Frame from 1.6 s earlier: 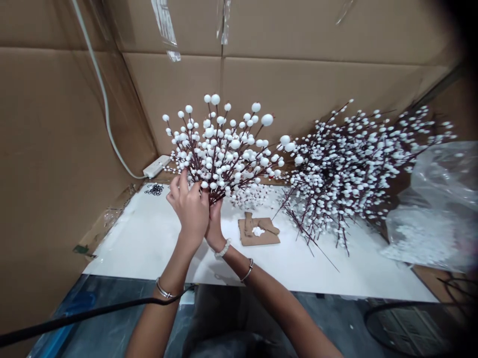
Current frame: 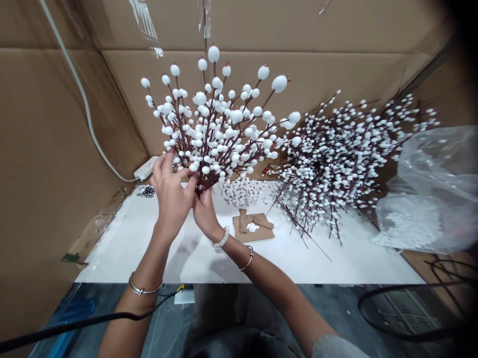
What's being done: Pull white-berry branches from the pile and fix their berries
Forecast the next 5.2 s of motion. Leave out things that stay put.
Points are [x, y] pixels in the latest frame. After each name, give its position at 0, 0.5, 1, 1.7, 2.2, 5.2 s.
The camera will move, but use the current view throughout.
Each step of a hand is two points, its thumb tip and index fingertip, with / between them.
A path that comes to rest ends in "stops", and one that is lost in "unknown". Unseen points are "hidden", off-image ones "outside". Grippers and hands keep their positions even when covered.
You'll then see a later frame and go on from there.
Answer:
bunch of white-berry branches: [215, 129] [204, 128] [194, 133] [212, 165] [209, 169] [212, 181]
left hand: [195, 175]/[196, 176] [192, 172]/[193, 173] [164, 182]/[164, 175] [183, 213]/[181, 210] [188, 223]/[187, 222] unknown
right hand: [189, 185]/[196, 168] [183, 188]/[186, 173] [184, 193]/[184, 203] [198, 195]/[198, 203] [202, 196]/[202, 203] unknown

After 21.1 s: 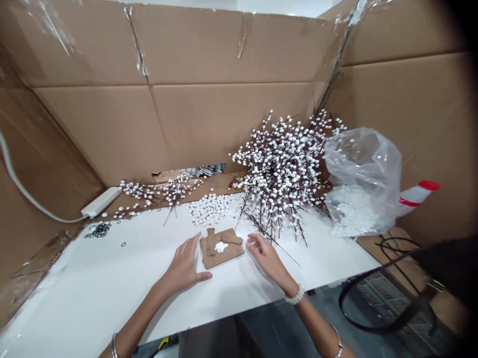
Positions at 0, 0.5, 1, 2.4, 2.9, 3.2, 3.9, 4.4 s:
small cardboard piece with white glue: [221, 248] [208, 254] [146, 254] [144, 245] stops
single white-berry branch: hidden hidden hidden hidden hidden [159, 192] [178, 194] [223, 182]
left hand: [212, 273]/[202, 234] [196, 274]/[192, 242] [135, 271]/[126, 251] [170, 203]/[168, 201] [173, 205]/[169, 204] [170, 205]/[165, 203] [186, 247]/[198, 239] [169, 206]/[170, 204]
right hand: [249, 241]/[247, 236] [248, 245]/[245, 240] [246, 250]/[242, 249] [213, 220]/[207, 222] [207, 231]/[200, 234] [208, 232]/[201, 234] [189, 221]/[180, 227] [211, 210]/[207, 213]

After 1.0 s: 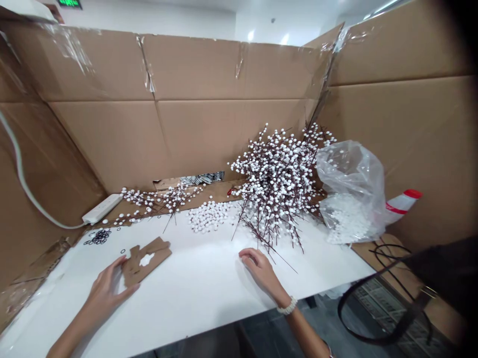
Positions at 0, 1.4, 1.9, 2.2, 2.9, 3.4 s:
small cardboard piece with white glue: [146, 261] [145, 251] stops
single white-berry branch: hidden hidden hidden [160, 199] [180, 201] [222, 190]
left hand: [134, 278]/[125, 257] [170, 210]/[169, 207] [173, 212]/[169, 211] [170, 212]/[166, 210] [186, 253]/[198, 245] [169, 213]/[171, 211]
right hand: [244, 256]/[240, 256] [212, 227]/[206, 229] [206, 238]/[200, 240] [207, 238]/[200, 240] [189, 226]/[181, 233] [211, 217]/[207, 220]

